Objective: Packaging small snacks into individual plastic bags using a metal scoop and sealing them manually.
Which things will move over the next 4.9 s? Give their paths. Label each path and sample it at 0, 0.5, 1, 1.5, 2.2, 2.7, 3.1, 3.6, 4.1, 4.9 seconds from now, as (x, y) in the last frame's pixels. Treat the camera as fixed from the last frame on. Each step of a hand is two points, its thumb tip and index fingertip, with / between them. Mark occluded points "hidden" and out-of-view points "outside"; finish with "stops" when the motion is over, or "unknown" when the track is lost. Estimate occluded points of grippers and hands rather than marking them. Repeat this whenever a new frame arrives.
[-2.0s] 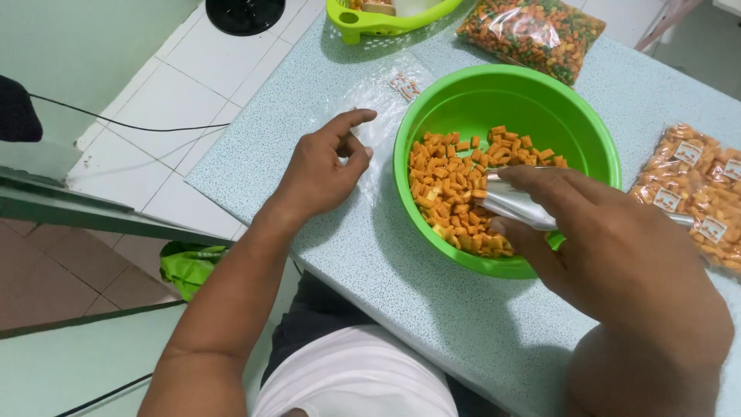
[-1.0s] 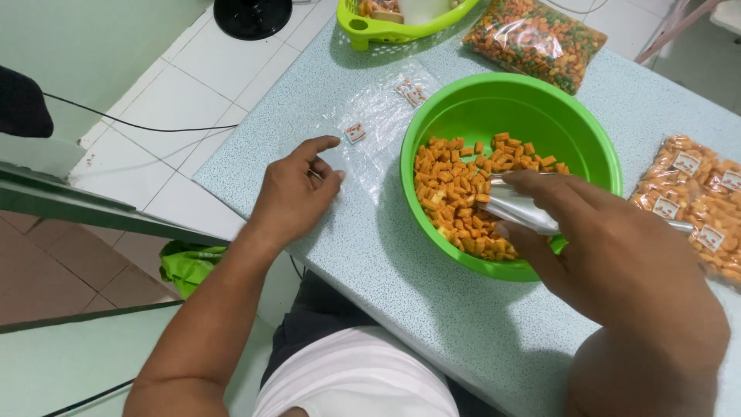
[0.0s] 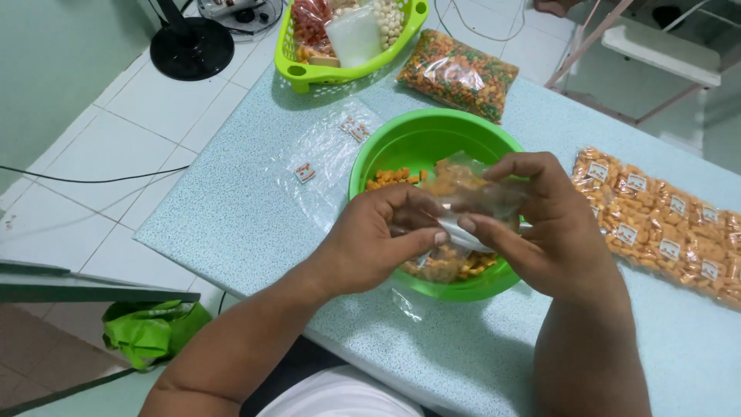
metal scoop: (475, 226) (475, 226) (475, 226) (475, 226) (475, 226) (475, 226) (475, 226) (475, 226) (424, 181) (416, 156)
small clear plastic bag: (446, 232) (433, 248) (435, 259) (417, 301) (405, 304) (411, 307) (413, 310) (379, 314) (355, 298) (356, 306)
left hand: (443, 241)/(442, 219) (437, 247)/(439, 233) (457, 272)/(478, 252) (438, 289)/(428, 290) (429, 283)/(436, 285) (421, 290)/(430, 282) (422, 292)/(429, 282) (394, 309)/(402, 304) (367, 297)/(374, 294) (370, 299)/(378, 299)
right hand: (469, 226)/(489, 180) (461, 230)/(462, 216) (463, 226)/(464, 217) (465, 273)/(442, 265) (457, 300)/(443, 280) (456, 287)/(459, 294) (469, 316)/(449, 288) (572, 219)/(601, 196) (524, 158)/(537, 157) (469, 136)/(480, 147)

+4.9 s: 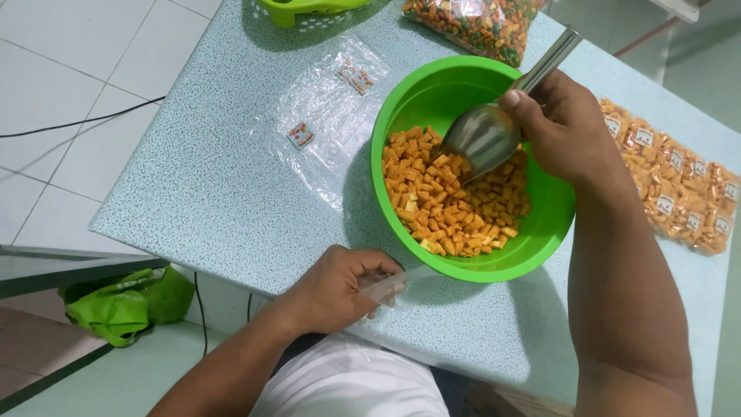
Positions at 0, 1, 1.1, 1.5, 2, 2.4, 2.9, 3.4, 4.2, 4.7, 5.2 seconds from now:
metal scoop: (484, 139) (487, 178) (486, 179) (481, 177) (477, 191) (496, 179) (545, 191) (518, 229) (523, 261) (503, 147) (492, 160)
small clear plastic bag: (384, 295) (399, 295) (396, 294) (390, 291) (403, 296) (403, 283) (406, 282) (413, 289) (419, 295) (417, 285) (416, 288)
left hand: (401, 290)/(407, 286) (413, 295)/(413, 292) (412, 293)/(413, 291) (410, 293)/(406, 293) (421, 299)/(420, 294) (426, 282)/(418, 280) (424, 282)/(416, 283) (430, 298)/(424, 298) (442, 311)/(438, 304) (428, 300)/(433, 281) (428, 301)/(439, 283)
right hand: (508, 95)/(515, 106) (512, 117)/(502, 126) (509, 116)/(500, 127) (497, 112)/(494, 130) (488, 129)/(482, 132) (511, 117)/(503, 125) (562, 108)/(545, 123) (528, 135)/(505, 130) (549, 174)/(530, 154) (536, 84)/(532, 92) (519, 100)/(517, 116)

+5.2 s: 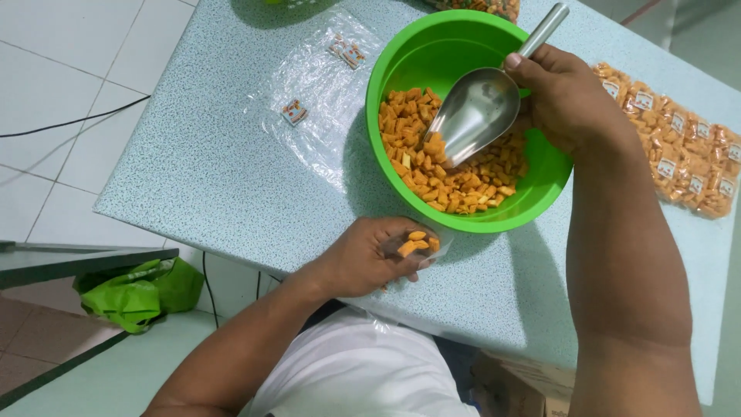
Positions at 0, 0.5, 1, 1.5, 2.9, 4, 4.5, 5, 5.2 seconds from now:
metal scoop: (478, 112) (491, 114) (476, 125) (491, 163) (471, 147) (476, 181) (492, 154) (493, 133) (493, 133)
small clear plastic bag: (412, 251) (413, 251) (412, 252) (413, 253) (411, 252) (413, 260) (410, 262) (435, 286) (435, 298)
left hand: (425, 263)/(435, 246) (427, 264)/(435, 246) (426, 263)/(434, 246) (426, 265)/(434, 247) (420, 274)/(423, 247) (424, 271)/(434, 248) (422, 280)/(443, 242) (450, 302)/(470, 263) (462, 309)/(474, 290)
right hand: (509, 59)/(508, 77) (528, 59)/(522, 72) (506, 74)/(498, 87) (529, 96)/(507, 93) (491, 89)/(483, 93) (512, 122)/(495, 108) (567, 127)/(590, 119) (486, 310)/(477, 273) (470, 304)/(453, 274)

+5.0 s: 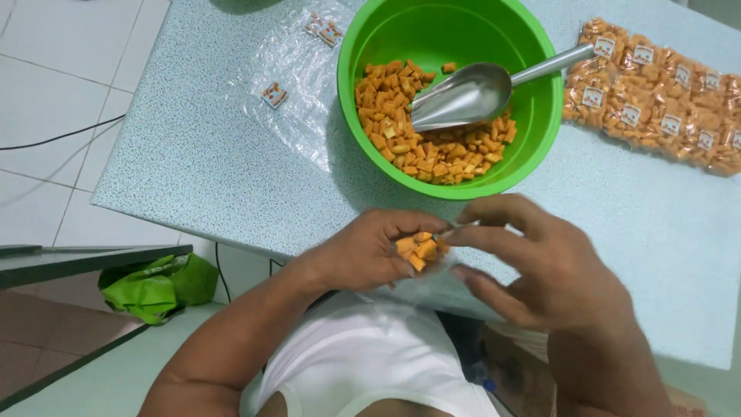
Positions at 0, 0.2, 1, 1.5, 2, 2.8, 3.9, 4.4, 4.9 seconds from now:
metal scoop: (468, 97) (468, 97) (468, 97) (468, 97) (468, 97) (468, 97) (468, 97) (449, 81) (444, 16)
small clear plastic bag: (417, 256) (415, 267) (424, 242) (427, 235) (425, 233) (427, 233) (408, 227) (402, 222) (397, 223)
left hand: (433, 271)/(452, 231) (443, 276)/(455, 257) (431, 274)/(459, 230) (433, 260)/(452, 236) (432, 252)/(444, 246) (442, 249)/(435, 249) (419, 240)/(426, 227) (412, 231)/(416, 222) (410, 230)/(418, 220)
right hand: (463, 273)/(451, 237) (451, 270)/(430, 241) (464, 239)/(462, 230) (453, 245)/(461, 235) (463, 223)/(464, 216) (452, 241)/(449, 221) outside (498, 15)/(502, 15) outside

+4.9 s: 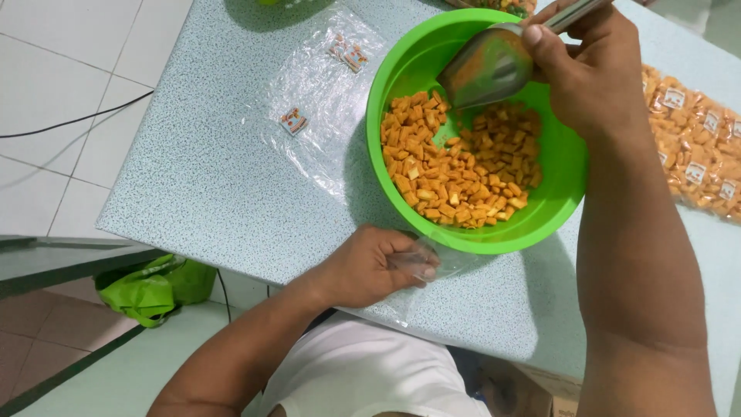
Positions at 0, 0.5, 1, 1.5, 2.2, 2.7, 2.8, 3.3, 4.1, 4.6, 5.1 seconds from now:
metal scoop: (489, 67) (486, 91) (485, 104) (463, 131) (484, 70) (479, 116) (484, 114) (520, 117) (535, 151) (536, 155) (509, 212)
left hand: (431, 279)/(438, 266) (432, 269)/(441, 255) (430, 277)/(438, 263) (428, 262)/(427, 268) (426, 261)/(434, 258) (428, 261)/(430, 261) (428, 261)/(426, 266) (428, 266)/(426, 265) stops
right hand: (529, 25)/(531, 34) (529, 47)/(525, 55) (535, 57)/(532, 53) (495, 80)/(494, 78) (539, 26)/(549, 17) (514, 68)/(516, 66) (522, 65)/(522, 60) (571, 62)/(565, 66) (586, 87)/(580, 74) (593, 86)/(584, 71) (560, 142)/(563, 105)

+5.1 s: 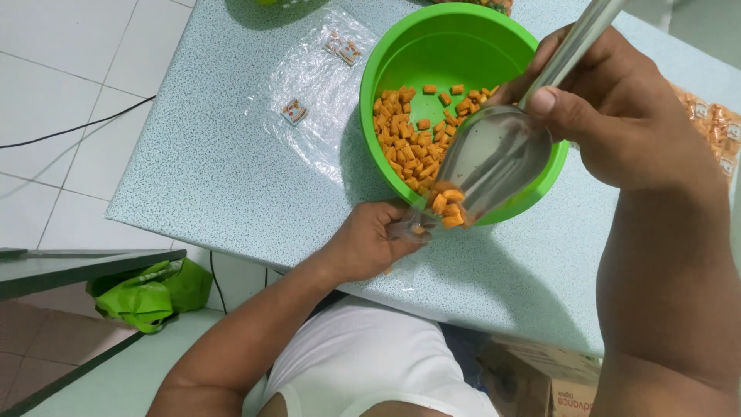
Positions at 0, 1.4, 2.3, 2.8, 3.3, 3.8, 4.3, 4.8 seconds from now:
metal scoop: (496, 160) (465, 97) (494, 146) (493, 158) (494, 168) (513, 107) (531, 111) hidden
left hand: (426, 242)/(429, 232) (425, 247)/(429, 231) (427, 245)/(429, 228) (425, 243)/(435, 226) (426, 249)/(426, 231) (430, 250)/(433, 233) (424, 239)/(431, 241) (416, 223)/(431, 226)
right hand: (536, 102)/(537, 70) (501, 53)/(505, 46) (539, 85)/(534, 64) (542, 104)/(535, 77) (542, 112)/(539, 80) (576, 53)/(578, 36) (609, 69)/(584, 63) unknown

